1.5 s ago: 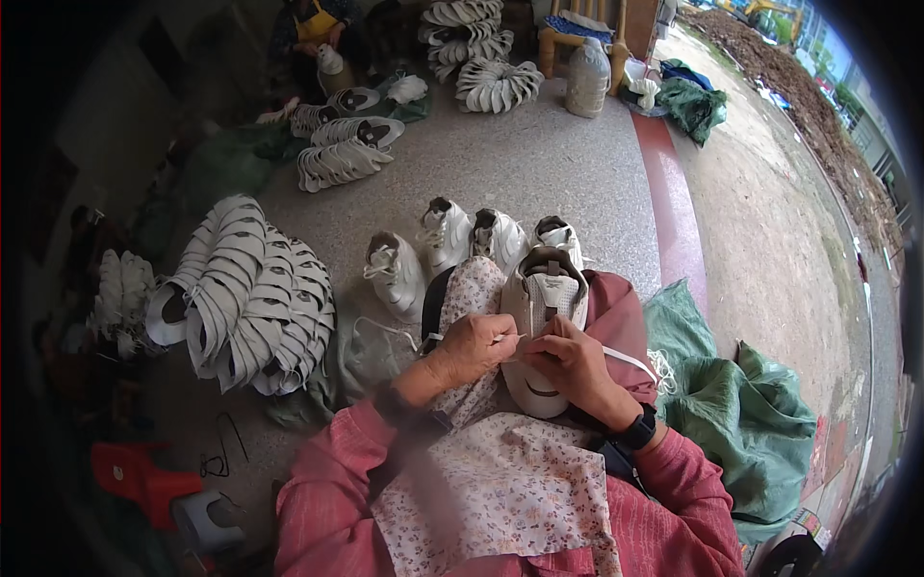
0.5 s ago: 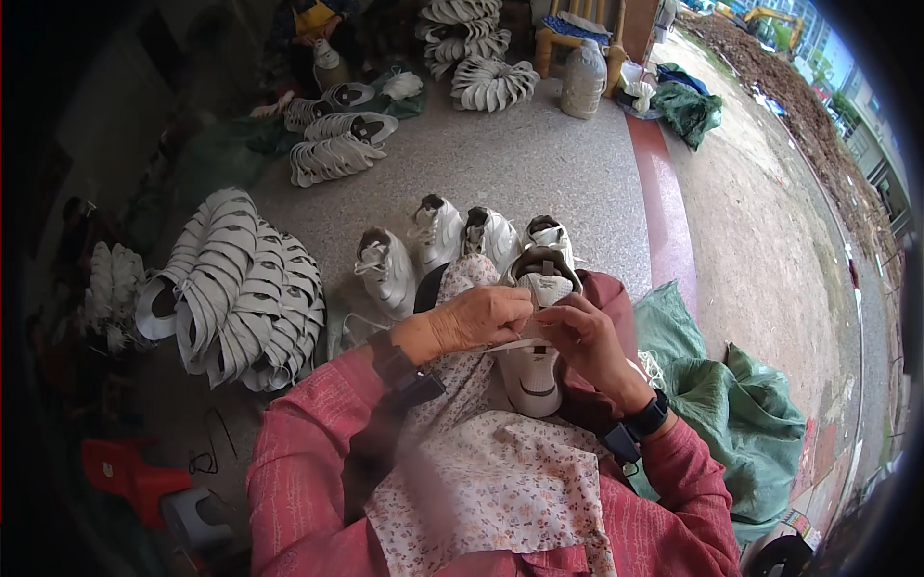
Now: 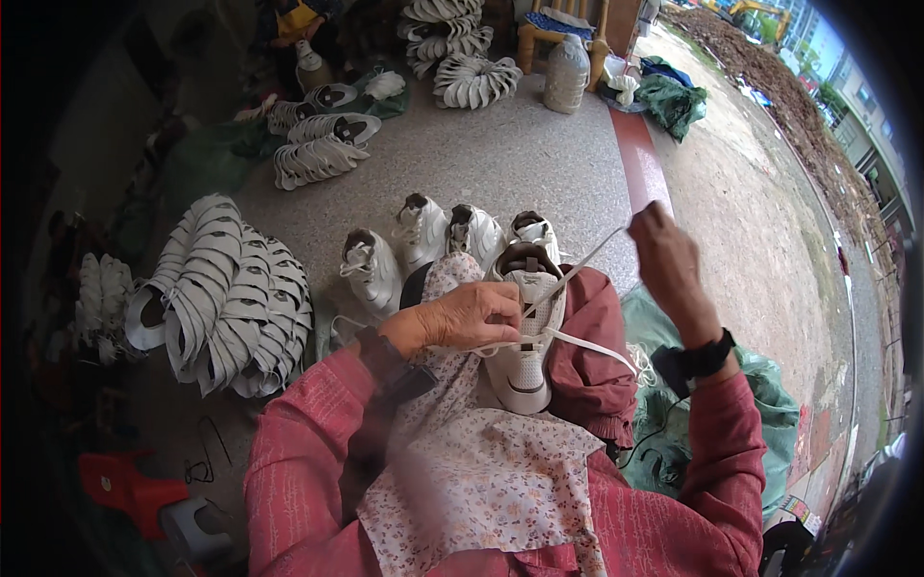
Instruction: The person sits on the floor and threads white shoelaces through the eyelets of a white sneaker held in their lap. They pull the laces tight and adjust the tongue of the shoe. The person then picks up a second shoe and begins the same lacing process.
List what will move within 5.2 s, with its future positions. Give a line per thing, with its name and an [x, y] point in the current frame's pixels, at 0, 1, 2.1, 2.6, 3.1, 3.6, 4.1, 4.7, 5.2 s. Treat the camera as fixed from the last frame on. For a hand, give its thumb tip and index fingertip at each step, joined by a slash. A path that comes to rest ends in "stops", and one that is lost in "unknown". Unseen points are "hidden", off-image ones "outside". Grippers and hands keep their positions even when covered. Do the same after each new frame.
flat white shoelace: [546, 320] [552, 315] [538, 329] [550, 331] [550, 335] [549, 331] [482, 301] [487, 311] [518, 325]
left hand: [515, 341]/[506, 332] [522, 321]/[531, 310] [295, 319]/[299, 331] [545, 315]/[546, 307] [544, 326]/[545, 317] [542, 315]/[541, 312] [240, 204]/[237, 195] [422, 303]/[443, 300] [249, 282]/[258, 275]
right hand: [634, 231]/[636, 228] [793, 235]/[786, 220] [702, 283]/[695, 279] [568, 330]/[564, 326] [564, 328]/[565, 311] [558, 324]/[557, 305] [551, 315]/[549, 298] [536, 318]/[536, 312] [769, 330]/[767, 320]

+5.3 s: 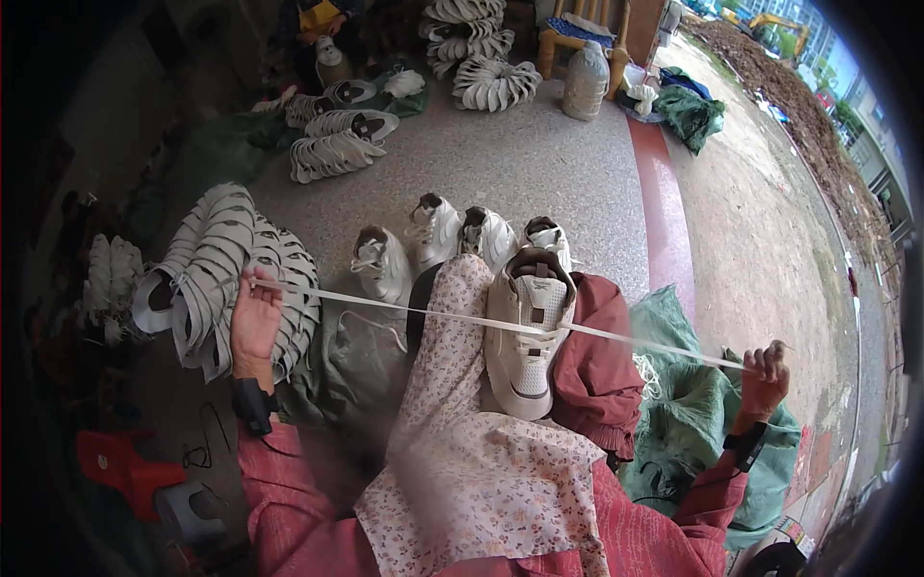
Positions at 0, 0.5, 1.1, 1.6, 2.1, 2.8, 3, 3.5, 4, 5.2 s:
flat white shoelace: [525, 330] [494, 329] [489, 331] [515, 332] [513, 332] [521, 332] [522, 336] [555, 324] [562, 314] [538, 343]
left hand: [240, 279]/[250, 270] [193, 278]/[200, 269] [275, 252]/[289, 255] [501, 332]/[498, 335] [497, 331]/[490, 334] [507, 329]/[512, 310] [508, 330]/[510, 314] [521, 342]/[519, 332] [512, 351]/[520, 339] [543, 284]/[535, 284]
right hand: [778, 361]/[775, 348] [582, 331]/[578, 323] [548, 333]/[546, 328] [535, 338]/[540, 330] [519, 335]/[529, 327] [531, 327]/[530, 320] [525, 326]/[521, 318] [609, 243]/[593, 250] [768, 246]/[768, 251] [561, 328]/[571, 328]

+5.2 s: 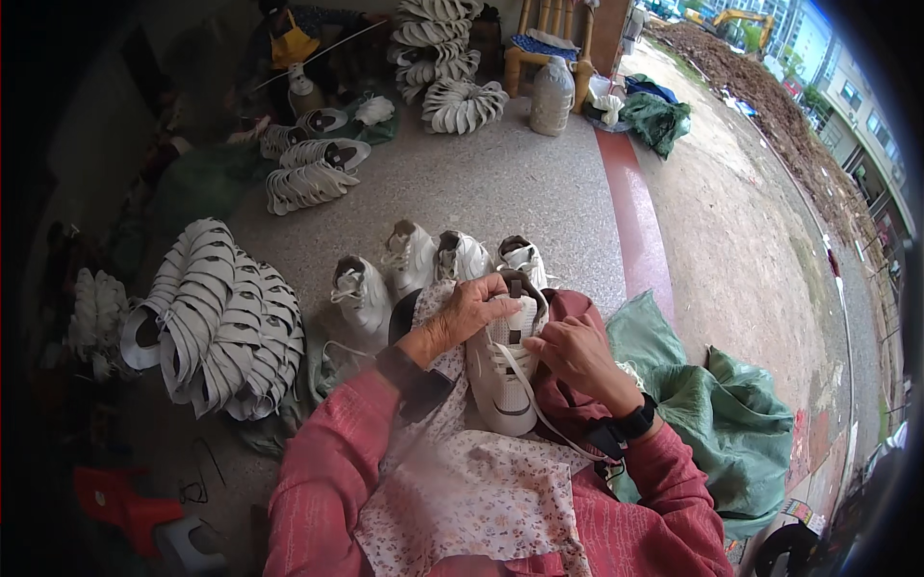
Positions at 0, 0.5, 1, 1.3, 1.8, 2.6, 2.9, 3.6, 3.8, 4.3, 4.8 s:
white sneaker with brown lining: [505, 351] [504, 353] [504, 353] [515, 353] [515, 352] [516, 353] [513, 352] [505, 355] [507, 358] [530, 359] [508, 352]
flat white shoelace: [517, 361] [546, 341] [540, 342] [528, 349] [517, 357] [518, 358] [516, 357] [525, 388] [530, 347] [464, 325] [498, 345]
left hand: [517, 303]/[510, 303] [517, 318]/[522, 302] [508, 340]/[524, 303] [510, 340]/[523, 308] [508, 339]/[522, 306] [507, 341]/[523, 307] [506, 340]/[522, 305] [507, 302]/[528, 291] [502, 321]/[518, 285] [312, 285]/[327, 269] [474, 357]/[486, 343]
right hand: [538, 344]/[548, 343] [757, 311]/[745, 315] [726, 327]/[724, 313] [560, 336]/[559, 327] [536, 347]/[535, 339] [528, 340]/[524, 338] [527, 345]/[523, 338] [506, 334]/[498, 319] [530, 247]/[521, 253] [529, 268]/[522, 257] [520, 311]/[515, 294]

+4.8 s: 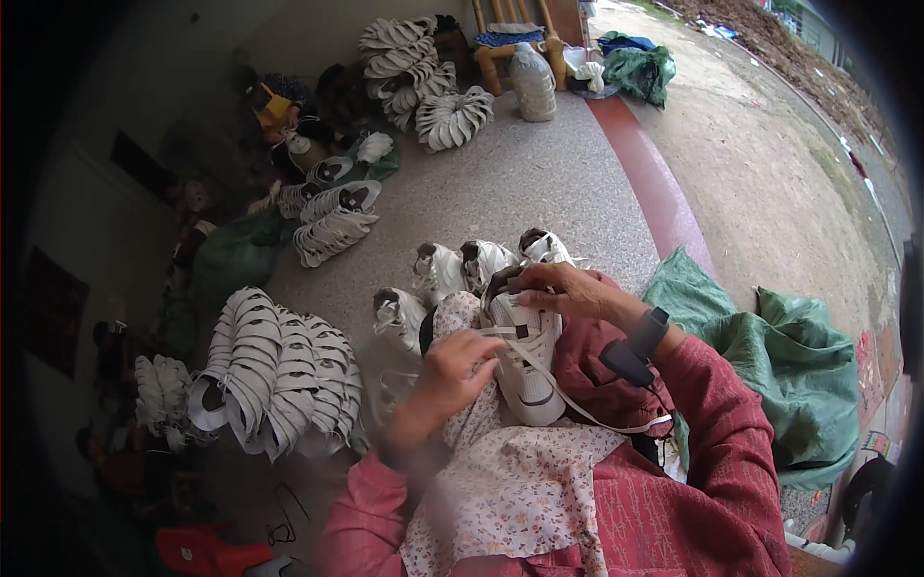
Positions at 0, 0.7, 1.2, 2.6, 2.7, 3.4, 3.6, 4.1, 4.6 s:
flat white shoelace: [508, 342] [466, 347] [453, 355] [517, 337] [517, 337] [511, 343] [512, 345] [512, 343] [511, 334]
left hand: [489, 358]/[495, 343] [361, 356]/[369, 350] [191, 412]/[193, 401] [508, 332]/[503, 332] [507, 331]/[503, 331] [513, 333]/[507, 333] [518, 330]/[512, 330] [512, 333]/[508, 330] [505, 320]/[511, 287]
right hand: [524, 305]/[520, 290] [518, 314]/[525, 305] [522, 316]/[519, 312] [521, 311]/[514, 303] [521, 311]/[515, 304] [520, 313]/[512, 307] [519, 312]/[511, 306] [516, 312]/[513, 310] [557, 302]/[552, 294]

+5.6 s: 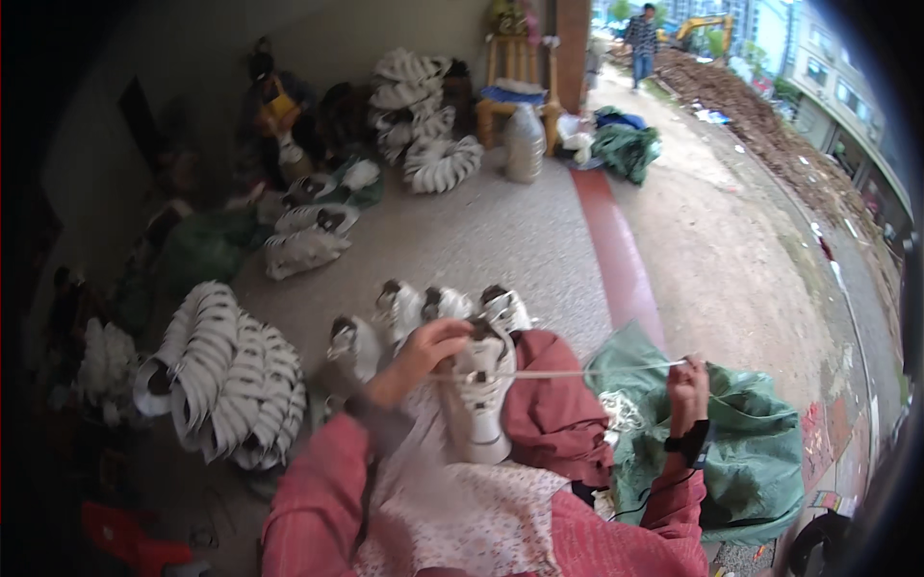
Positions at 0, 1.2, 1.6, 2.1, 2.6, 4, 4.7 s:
flat white shoelace: [520, 375] [490, 377] [484, 380] [490, 360] [499, 376] [482, 393] [452, 347]
left hand: [462, 337]/[468, 334] [352, 380]/[351, 394] [404, 389]/[403, 370] [447, 372]/[447, 362] [451, 365]/[450, 347] [477, 379]/[479, 371] [294, 225]/[289, 224]
right hand: [688, 354]/[688, 366] [681, 346]/[675, 341] [657, 323]/[651, 320] [745, 130]/[722, 113] [646, 313]/[640, 311] [497, 379]/[490, 350] [490, 365]/[483, 355]

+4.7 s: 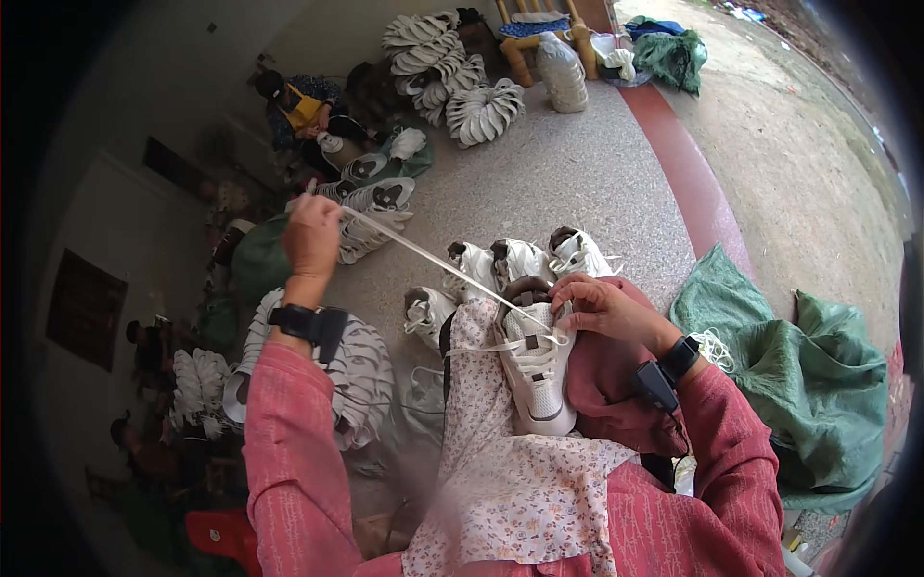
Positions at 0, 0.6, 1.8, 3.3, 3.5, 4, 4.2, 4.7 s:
flat white shoelace: [513, 313] [511, 349] [511, 349] [511, 349] [511, 349] [520, 343] [529, 346] [526, 349]
left hand: [338, 211]/[332, 212] [372, 263]/[356, 239] [182, 298]/[164, 317] [242, 261]/[229, 262] [417, 262]/[418, 257] [542, 275]/[540, 263] [554, 291]/[552, 284] [558, 300]/[560, 297]
right hand: [564, 326]/[557, 315] [571, 329]/[565, 319] [557, 320]/[567, 313] [560, 305]/[568, 308] [564, 323]/[569, 317] [560, 316]/[566, 312] [567, 309]/[567, 312] [575, 322]/[574, 318]

